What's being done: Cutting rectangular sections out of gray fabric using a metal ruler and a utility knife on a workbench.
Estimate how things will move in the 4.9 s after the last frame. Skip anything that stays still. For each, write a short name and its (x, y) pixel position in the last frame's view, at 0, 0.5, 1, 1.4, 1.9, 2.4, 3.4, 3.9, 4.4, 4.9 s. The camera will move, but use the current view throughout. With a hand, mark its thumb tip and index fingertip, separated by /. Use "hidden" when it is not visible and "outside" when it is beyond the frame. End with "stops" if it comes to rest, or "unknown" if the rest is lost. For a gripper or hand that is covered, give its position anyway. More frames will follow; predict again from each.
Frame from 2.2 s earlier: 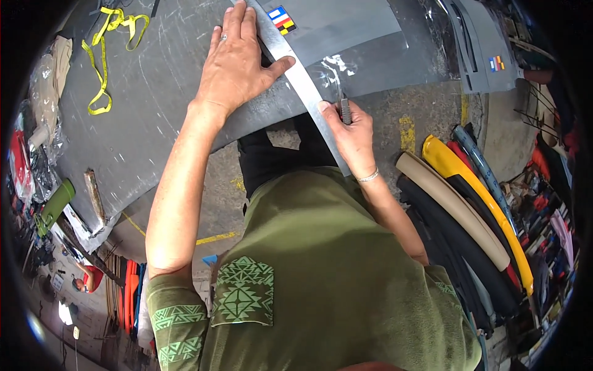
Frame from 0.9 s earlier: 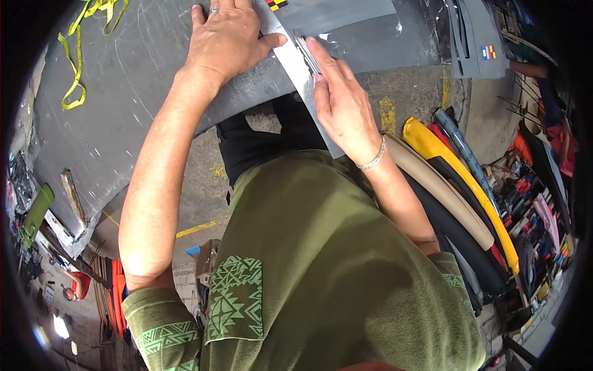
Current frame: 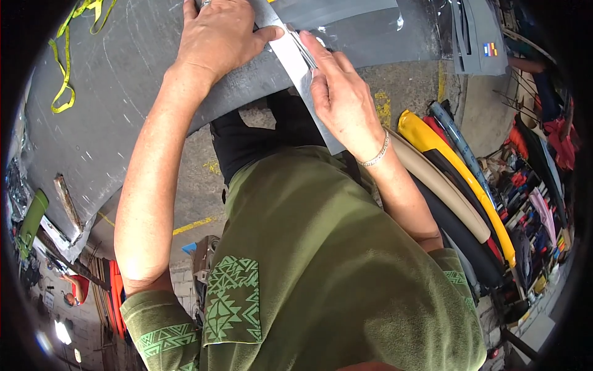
utility knife: (305, 52) (302, 48) (305, 50) (306, 52) (410, 29) (316, 3) (281, 16) (283, 17) stops
right hand: (320, 77)/(310, 35) (324, 75)/(307, 32) (323, 76)/(309, 32) (325, 76)/(310, 34) (422, 63)/(374, 16) outside outside outside outside outside

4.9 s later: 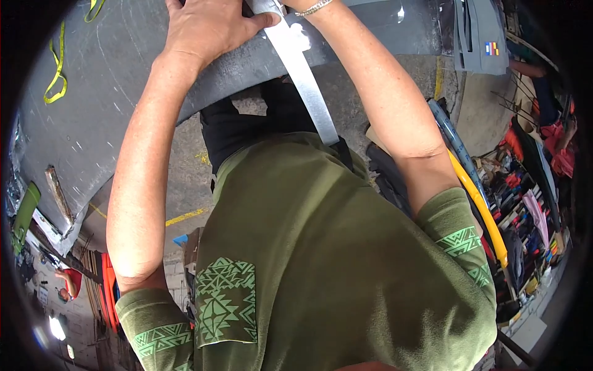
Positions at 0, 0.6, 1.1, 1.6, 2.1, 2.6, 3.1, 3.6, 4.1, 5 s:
long metal ruler: (278, 32) (279, 32) (265, 23) (258, 11) outside outside outside (259, 3) (254, 4) (257, 12)
utility knife: (281, 6) (336, 1) (389, 4) (325, 78) (377, 79) (394, 96) (382, 98) (318, 83) (301, 77) (295, 79)
left hand: (271, 18)/outside (273, 21)/outside (270, 16)/outside (266, 24)/outside (248, 8)/outside (214, 25)/outside (258, 15)/outside outside outside outside
right hand: outside outside (436, 9)/outside (319, 91)/(332, 80) (380, 89)/(386, 81) (385, 84)/(380, 101) (367, 86)/(362, 100) (306, 80)/(319, 78) (286, 82)/(306, 46) (288, 89)/(301, 48)

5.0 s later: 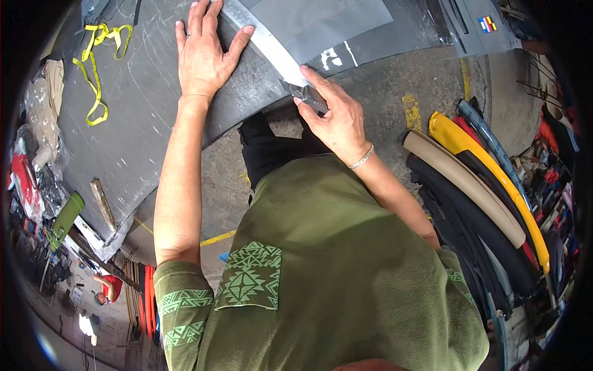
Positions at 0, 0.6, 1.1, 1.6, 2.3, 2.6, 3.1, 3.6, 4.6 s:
long metal ruler: (263, 41) (261, 39) (263, 38) (266, 39) (264, 38) (261, 34) (265, 38) (266, 39) (274, 47)
utility knife: (309, 96) (305, 96) (309, 101) (310, 102) (309, 103) (311, 102) (314, 100) (312, 99) (268, 14)
right hand: (304, 106)/(307, 67) (308, 103)/(305, 65) (311, 106)/(309, 69) (310, 110)/(308, 66) (311, 110)/(308, 66) (312, 109)/(308, 68) (309, 103)/(309, 69) (310, 107)/(309, 65) (285, 28)/outside

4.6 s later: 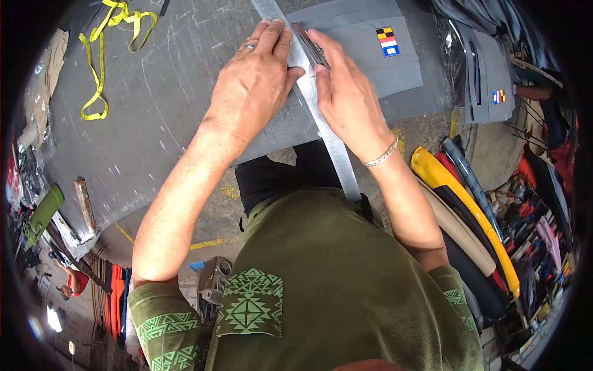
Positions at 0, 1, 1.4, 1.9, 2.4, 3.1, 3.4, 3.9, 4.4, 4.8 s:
utility knife: (312, 50) (308, 47) (307, 46) (309, 47) (439, 31) outside (289, 11) (288, 15) (291, 17) (293, 19)
right hand: (326, 70)/(321, 35) (320, 70)/(313, 34) (322, 66)/(308, 33) (323, 66)/(308, 32) (479, 81)/(377, 24) outside outside outside outside outside

